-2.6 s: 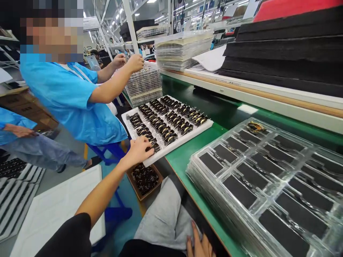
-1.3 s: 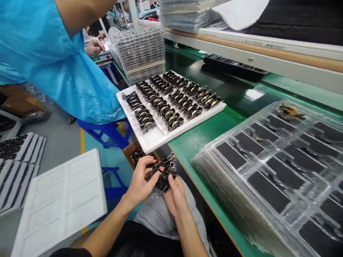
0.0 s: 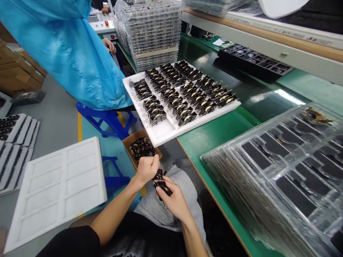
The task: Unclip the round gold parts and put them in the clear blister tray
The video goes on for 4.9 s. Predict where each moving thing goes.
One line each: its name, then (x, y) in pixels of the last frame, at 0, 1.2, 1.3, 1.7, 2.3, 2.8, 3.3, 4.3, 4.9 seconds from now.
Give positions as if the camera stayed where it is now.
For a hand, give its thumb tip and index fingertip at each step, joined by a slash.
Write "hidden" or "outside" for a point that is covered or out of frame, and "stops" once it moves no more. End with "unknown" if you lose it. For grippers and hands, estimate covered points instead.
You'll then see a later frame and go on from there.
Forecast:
round gold part: (163, 186) (157, 177) (160, 173) (163, 167) (166, 169) (171, 182) (161, 188) (169, 183) (163, 177)
round gold part: (159, 178) hidden hidden hidden hidden (158, 169) (161, 170) (165, 171) (165, 174)
left hand: (158, 156)/(159, 170) (142, 145)/(143, 155) (137, 141)/(140, 146) (151, 160)/(157, 170) (142, 148)/(142, 151) (157, 168)/(162, 162) (162, 171)/(165, 165) (159, 173)/(167, 164) (161, 169)/(164, 168)
right hand: (156, 187)/(152, 183) (154, 179)/(153, 175) (157, 176)/(156, 174) (161, 169)/(159, 165) (169, 168)/(165, 167) (172, 175)/(168, 174) (162, 183)/(159, 185) (170, 179)/(166, 177) (160, 180)/(162, 171)

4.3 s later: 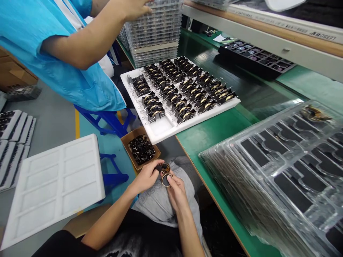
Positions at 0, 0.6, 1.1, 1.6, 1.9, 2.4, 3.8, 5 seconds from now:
round gold part: (167, 180) (161, 174) (167, 174) (161, 181) (177, 227) outside (307, 123) (307, 123)
round gold part: (163, 168) (164, 171) hidden hidden hidden hidden outside outside
round gold part: (156, 114) (156, 114) (156, 114) (156, 114) (156, 114) (156, 114) hidden (171, 138)
round gold part: (155, 109) (155, 109) (155, 109) (155, 109) (155, 109) (155, 109) hidden (181, 135)
left hand: (158, 170)/(165, 162) (160, 167)/(162, 165) (134, 183)/(133, 190) (122, 213)/(123, 211) (182, 219)/(191, 221) outside (278, 95)/(277, 97) (166, 127)/(165, 128)
right hand: (168, 176)/(164, 174) (158, 177)/(160, 168) (174, 170)/(168, 170) (166, 176)/(160, 177) (188, 218)/(170, 225) unknown

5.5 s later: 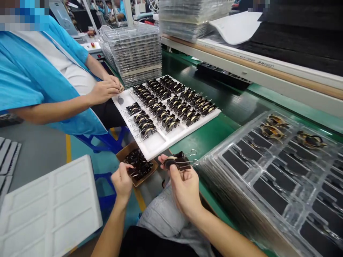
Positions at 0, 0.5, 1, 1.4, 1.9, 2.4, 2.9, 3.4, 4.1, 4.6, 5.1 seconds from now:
round gold part: (171, 163) (156, 178) (156, 174) (158, 167) (161, 164) (152, 180) (147, 179) (146, 181) (144, 182) (147, 156) (149, 131)
round gold part: (182, 161) hidden hidden hidden (155, 151) (150, 165) (145, 167) (146, 170) (147, 183) (173, 187) (229, 195)
black binder clip: (130, 170) (146, 176) (121, 162) hidden hidden hidden hidden hidden hidden hidden hidden
black round disc: hidden hidden hidden hidden hidden hidden hidden hidden (145, 183) (147, 161) (149, 143)
left hand: (124, 161)/(133, 167) (139, 164)/(147, 171) (112, 151)/(123, 156) (142, 138)/(138, 136) (153, 154)/(146, 150) (129, 156)/(138, 170) (116, 152)/(131, 145) (126, 147)/(136, 161) (142, 172)/(147, 171) (149, 130)/(150, 129) (156, 132)/(155, 128)
right hand: (167, 164)/(165, 159) (153, 181)/(153, 184) (153, 177)/(154, 181) (158, 167)/(156, 167) (167, 170)/(161, 163) (155, 189)/(156, 180) (149, 184)/(144, 182) (149, 185)/(142, 185) (147, 191)/(144, 185) (154, 126)/(151, 121) (169, 153)/(164, 146)

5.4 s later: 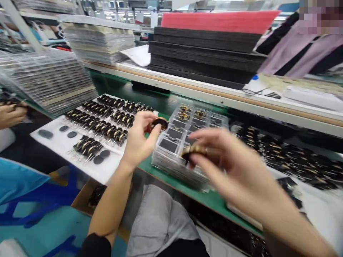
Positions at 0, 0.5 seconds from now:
round gold part: (159, 124) (183, 121)
round gold part: (195, 152) (199, 119)
left hand: (162, 126)/(157, 117) (181, 116)/(186, 119)
right hand: (193, 153)/(188, 136) (200, 118)/(199, 114)

